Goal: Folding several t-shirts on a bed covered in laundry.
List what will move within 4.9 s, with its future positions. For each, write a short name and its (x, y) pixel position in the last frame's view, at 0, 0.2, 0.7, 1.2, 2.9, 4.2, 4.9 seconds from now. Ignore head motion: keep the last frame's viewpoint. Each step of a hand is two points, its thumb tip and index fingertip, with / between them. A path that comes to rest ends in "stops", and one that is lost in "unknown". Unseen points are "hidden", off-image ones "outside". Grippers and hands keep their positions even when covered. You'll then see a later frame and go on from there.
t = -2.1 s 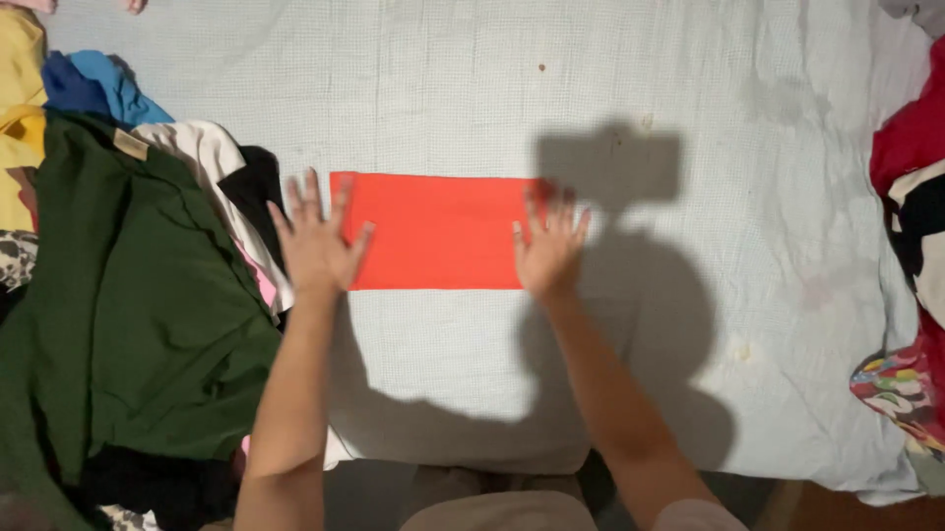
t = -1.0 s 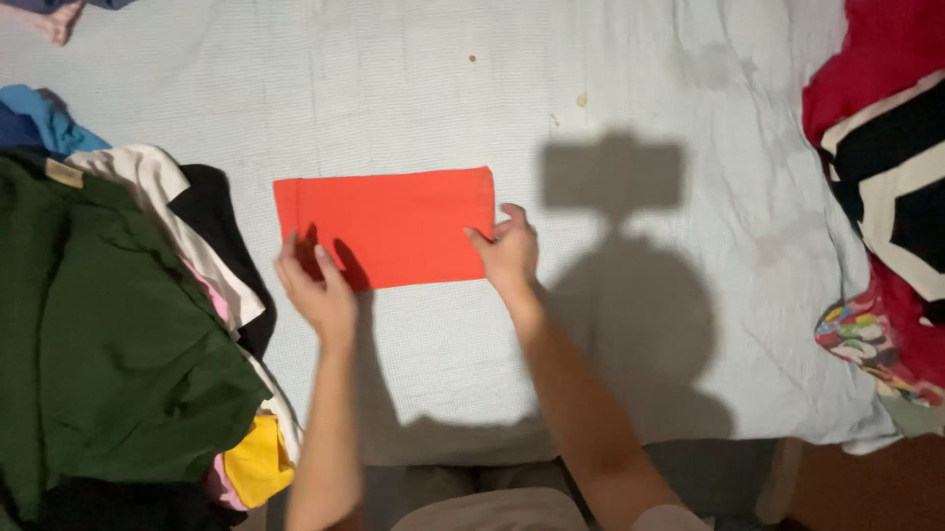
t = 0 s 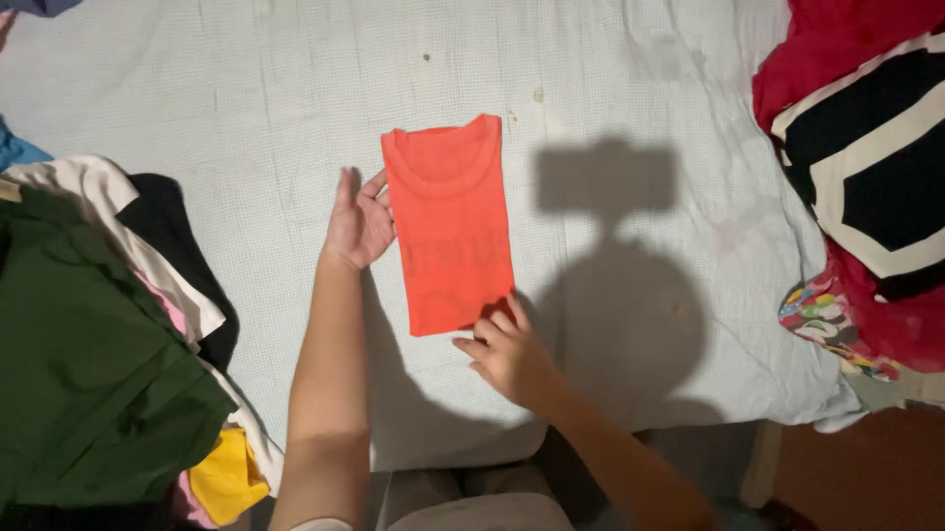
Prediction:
coral red folded t-shirt: (450, 229) (453, 229) outside stops
dark green t-shirt: (89, 354) (89, 354) (89, 354) (89, 354) (89, 354) (89, 354) (56, 358)
left hand: (352, 167)/(401, 161) (387, 153)/(411, 166) (395, 127)/(389, 117) (441, 162)/(418, 119) unknown
right hand: (477, 357)/(459, 338) (482, 337)/(491, 312) (470, 238)/(489, 208) (452, 192)/(461, 149) outside (530, 212)/(537, 200) (55, 240)/(32, 181)

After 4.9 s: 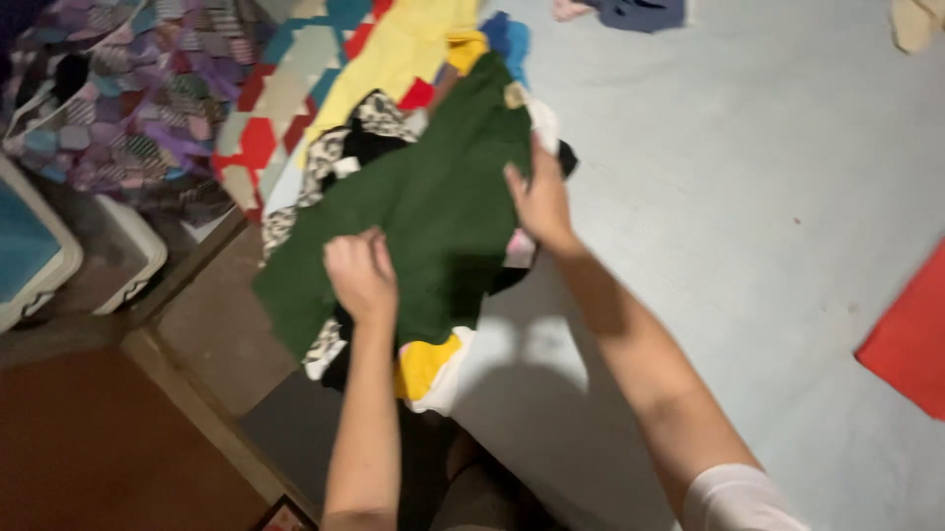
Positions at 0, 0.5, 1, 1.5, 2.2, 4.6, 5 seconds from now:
dark green t-shirt: (421, 221) (395, 258) hidden hidden outside outside (738, 422)
left hand: (380, 236)/(374, 231) (301, 285)/(294, 284) outside unknown
right hand: (512, 169)/(542, 134) (561, 121)/(567, 114) outside unknown

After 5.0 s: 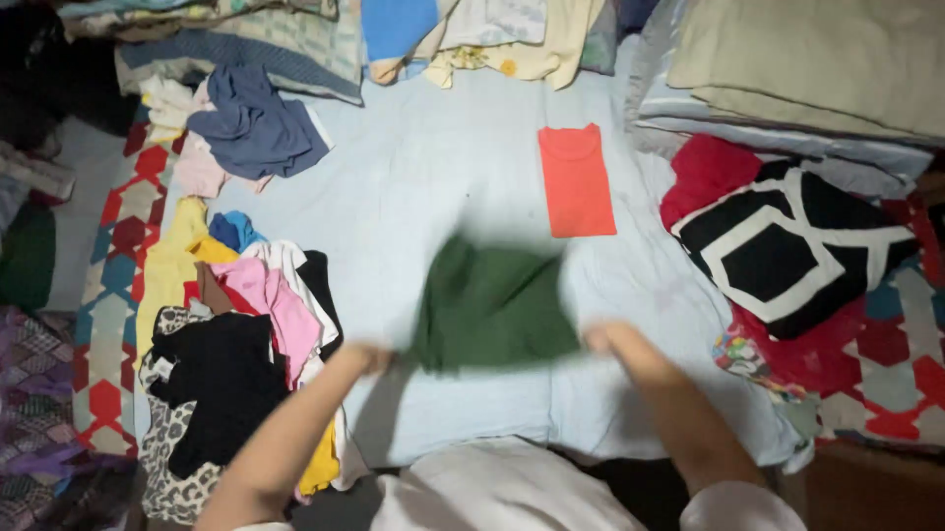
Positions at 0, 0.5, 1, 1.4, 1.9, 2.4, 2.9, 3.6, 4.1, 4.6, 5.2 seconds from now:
dark green t-shirt: (495, 307) (553, 342) (667, 270) (502, 274) (509, 278) (506, 254) (425, 105) (485, 270) (487, 271) (485, 276) (476, 272)
left hand: (395, 331)/(395, 311) (480, 426)/(459, 404) (529, 355)/(530, 354) (379, 338)/(363, 326) (369, 353)/(372, 352) (344, 260)/(346, 261) (297, 84)/(264, 67) (360, 394)/(359, 401) (379, 410)/(367, 399) (351, 390)/(335, 398) (334, 317)/(328, 310)
right hand: (600, 344)/(595, 338) (743, 320)/(730, 306) unknown

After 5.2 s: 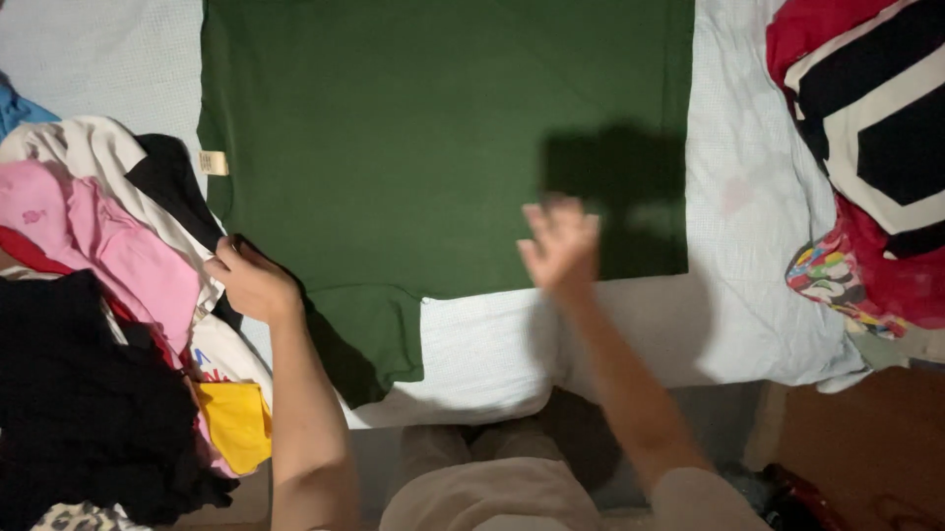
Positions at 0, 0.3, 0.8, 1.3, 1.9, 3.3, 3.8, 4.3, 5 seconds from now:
dark green t-shirt: (446, 148) (450, 143) (450, 143) (450, 143) (450, 143) (450, 143) (450, 143) (450, 143) (445, 107)
left hand: (243, 251)/(230, 240) (258, 243)/(223, 242) (408, 234)/(393, 196) (330, 206)/(290, 172) (365, 120)/(339, 80) (289, 24)/outside (269, 152)/(249, 107) (333, 368)/(356, 325) (298, 281)/(324, 272)
right hand: (521, 247)/(533, 209) (665, 232)/(699, 208) (481, 237)/(481, 198) (609, 186)/(636, 159) (515, 123)/(524, 77) outside (670, 155)/(687, 115) (651, 272)/(662, 231) (690, 208)/(682, 200)

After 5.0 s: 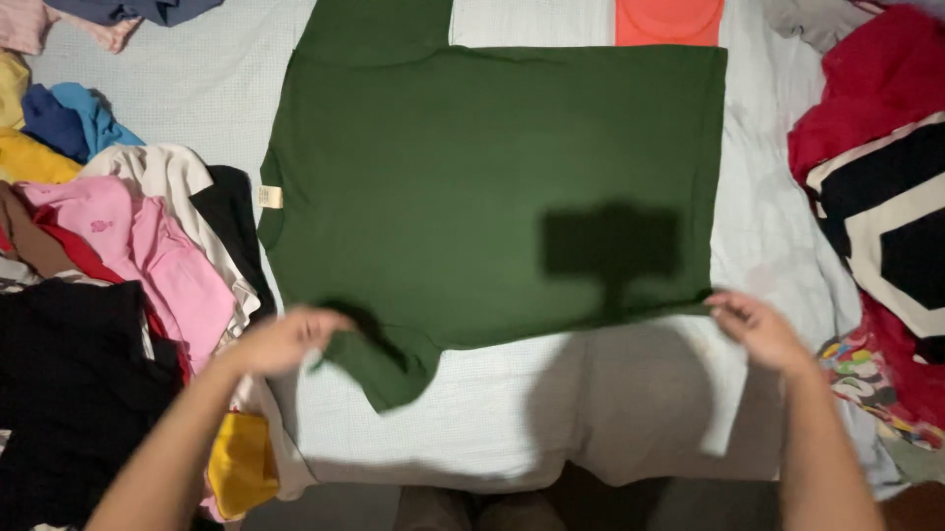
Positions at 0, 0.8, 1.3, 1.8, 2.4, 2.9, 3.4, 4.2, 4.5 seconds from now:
left hand: (328, 337)/(354, 330) (298, 257)/(288, 261) (302, 216)/(288, 202) (311, 185)/(299, 178) (294, 136)/(288, 135) (317, 197)/(306, 188) (311, 184)/(305, 184) (340, 202)/(332, 180) (317, 213)/(309, 185)
right hand: (713, 316)/(705, 307) (700, 270)/(704, 280) (669, 233)/(697, 222) (400, 226)/(386, 211) (411, 167)/(412, 154) (401, 248)/(399, 223) (407, 255)/(410, 204) (409, 255)/(414, 199) (459, 248)/(466, 213)

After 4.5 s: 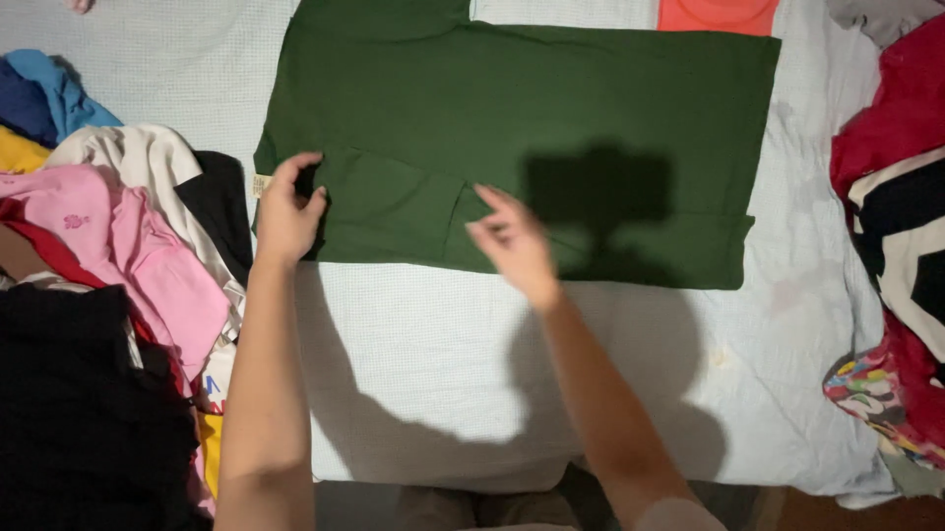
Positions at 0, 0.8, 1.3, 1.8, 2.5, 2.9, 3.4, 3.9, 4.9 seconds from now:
dark green t-shirt: (514, 152) (535, 156) (541, 157) (541, 157) (541, 157) (541, 157) (539, 166) (560, 259) (557, 284)
left hand: (321, 188)/(312, 155) (464, 184)/(455, 178) (444, 170)/(422, 162) (351, 151)/(337, 150) (279, 168)/(264, 170) (299, 284)/(310, 297) (295, 243)/(277, 245) (288, 336)/(274, 342) (376, 87)/(354, 78)
right hand: (479, 230)/(487, 190) (730, 223)/(744, 220) (719, 210)/(768, 190) (449, 238)/(464, 191) (712, 240)/(742, 211) (747, 282)/(755, 299) (737, 268)/(743, 267) (784, 356)/(803, 347) (746, 212)/(765, 188)

